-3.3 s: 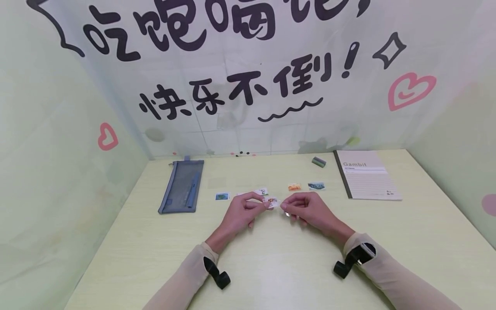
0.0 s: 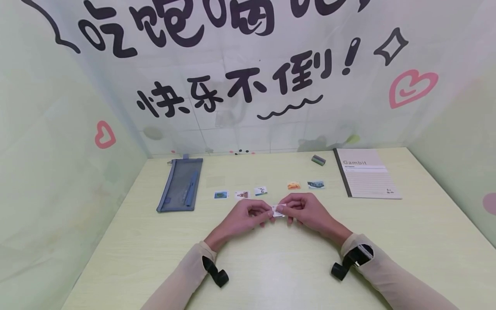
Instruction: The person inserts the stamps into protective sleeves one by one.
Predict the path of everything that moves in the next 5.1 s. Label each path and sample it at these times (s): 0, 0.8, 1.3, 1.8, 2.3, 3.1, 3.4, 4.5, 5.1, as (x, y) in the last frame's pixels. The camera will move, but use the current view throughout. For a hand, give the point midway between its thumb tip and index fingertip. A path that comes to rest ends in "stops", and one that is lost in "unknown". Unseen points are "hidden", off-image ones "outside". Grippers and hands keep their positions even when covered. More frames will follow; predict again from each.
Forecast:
white stamp with pink-brown picture: (278, 210) (276, 211) (276, 189) stops
white stamp with blue-green picture: (260, 190) (260, 190) (260, 190) (261, 190) (260, 190) (262, 193) (262, 192) (266, 196) (270, 203)
clear plastic sleeve: (280, 210) (277, 211) (276, 190) (274, 186) stops
clear plastic sleeve: (257, 179) (257, 179) (257, 179) (257, 179) (257, 179) (257, 179) (257, 177) (277, 190) (282, 207)
left hand: (275, 216) (272, 214) (262, 193) (259, 191) (260, 191) (262, 192) (262, 191) (265, 195) (270, 204)
right hand: (279, 210) (277, 210) (277, 189) (276, 186) (276, 187) (264, 175) (262, 178) (282, 189) (286, 208)

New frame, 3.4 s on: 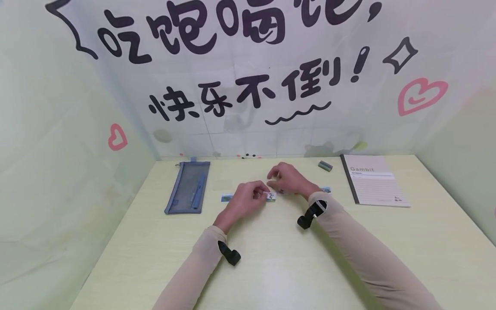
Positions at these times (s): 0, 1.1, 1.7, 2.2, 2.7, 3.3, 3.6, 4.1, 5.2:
white stamp with blue-green picture: (270, 196) (273, 200) (277, 207) (278, 206) (277, 204) (277, 204) (279, 206) (279, 208) (284, 211)
clear plastic sleeve: (265, 181) (285, 194) (290, 211) stops
left hand: (269, 195) (272, 199) (277, 208) (277, 207) (277, 205) (277, 205) (278, 207) (279, 209) (282, 210)
right hand: (269, 182) (289, 193) (293, 212) stops

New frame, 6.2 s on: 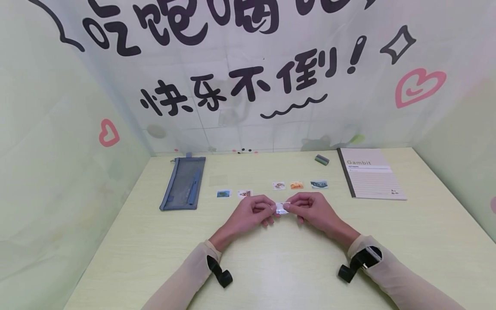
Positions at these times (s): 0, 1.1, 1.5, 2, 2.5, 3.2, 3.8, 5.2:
white stamp with blue-green picture: (281, 208) (282, 210) (283, 209) (282, 210) (280, 211) (261, 186) (261, 185) hidden
clear plastic sleeve: (283, 208) (284, 210) (284, 209) (283, 210) (280, 211) (261, 186) (261, 185) hidden
left hand: (278, 211) (279, 212) (280, 212) (280, 213) (278, 214) (245, 195) (243, 195) (245, 189)
right hand: (287, 208) (285, 210) (285, 209) (284, 210) (282, 208) (264, 185) (263, 184) (248, 181)

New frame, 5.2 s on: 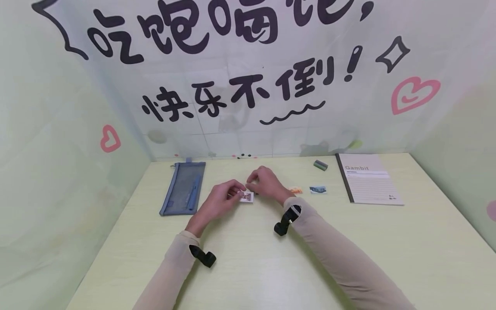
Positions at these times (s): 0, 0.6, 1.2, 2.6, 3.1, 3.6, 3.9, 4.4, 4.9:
white stamp with dark red figure: (246, 197) (248, 196) (270, 209) (272, 207) (273, 209) (274, 212) stops
clear plastic sleeve: (243, 183) (255, 173) (291, 201) (285, 212) stops
left hand: (245, 193) (247, 192) (268, 209) (268, 208) (269, 210) (271, 213) stops
right hand: (248, 185) (260, 175) (293, 202) (291, 213) stops

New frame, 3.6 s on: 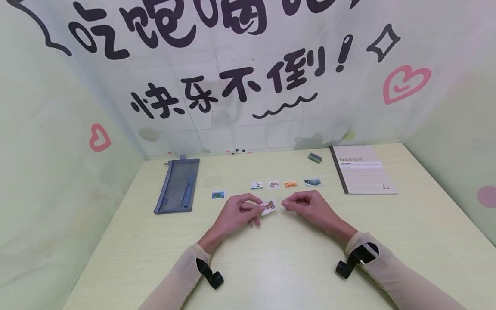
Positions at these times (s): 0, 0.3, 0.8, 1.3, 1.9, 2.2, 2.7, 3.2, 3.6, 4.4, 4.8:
white stamp with dark red figure: (268, 207) (269, 207) (269, 207) (269, 208) (270, 211) (273, 213) stops
left hand: (265, 208) (265, 209) (265, 208) (266, 209) (267, 211) (270, 213) (269, 212) (270, 213) stops
right hand: (285, 205) (285, 206) (284, 208) (283, 207) (282, 208) (280, 210) (280, 210) (279, 211) stops

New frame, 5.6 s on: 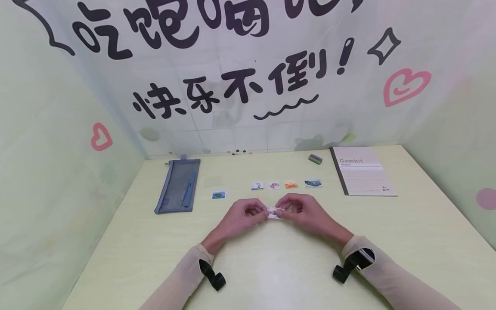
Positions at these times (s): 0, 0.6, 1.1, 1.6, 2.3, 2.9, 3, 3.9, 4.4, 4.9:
white stamp with dark red figure: (274, 213) (254, 190) (236, 186) (236, 186) hidden hidden hidden (237, 185) stops
blue stamp: (219, 195) (220, 194) (218, 195) (219, 194) (217, 194) (219, 196) (219, 195) (253, 200) (264, 206) (265, 203)
clear plastic sleeve: (275, 213) (254, 190) (236, 186) (236, 186) hidden hidden hidden (237, 185) stops
clear plastic sleeve: (213, 182) (213, 182) (213, 182) (213, 182) (213, 182) (215, 178) (215, 178) (272, 185) (285, 205) (282, 207)
left hand: (269, 216) (225, 193) (219, 196) (219, 195) (217, 192) (218, 194) (218, 193) (251, 199) (263, 204) (262, 199)
right hand: (277, 212) (253, 189) (238, 185) (238, 186) (219, 178) (221, 182) (222, 181) (277, 186) (290, 206) (288, 207)

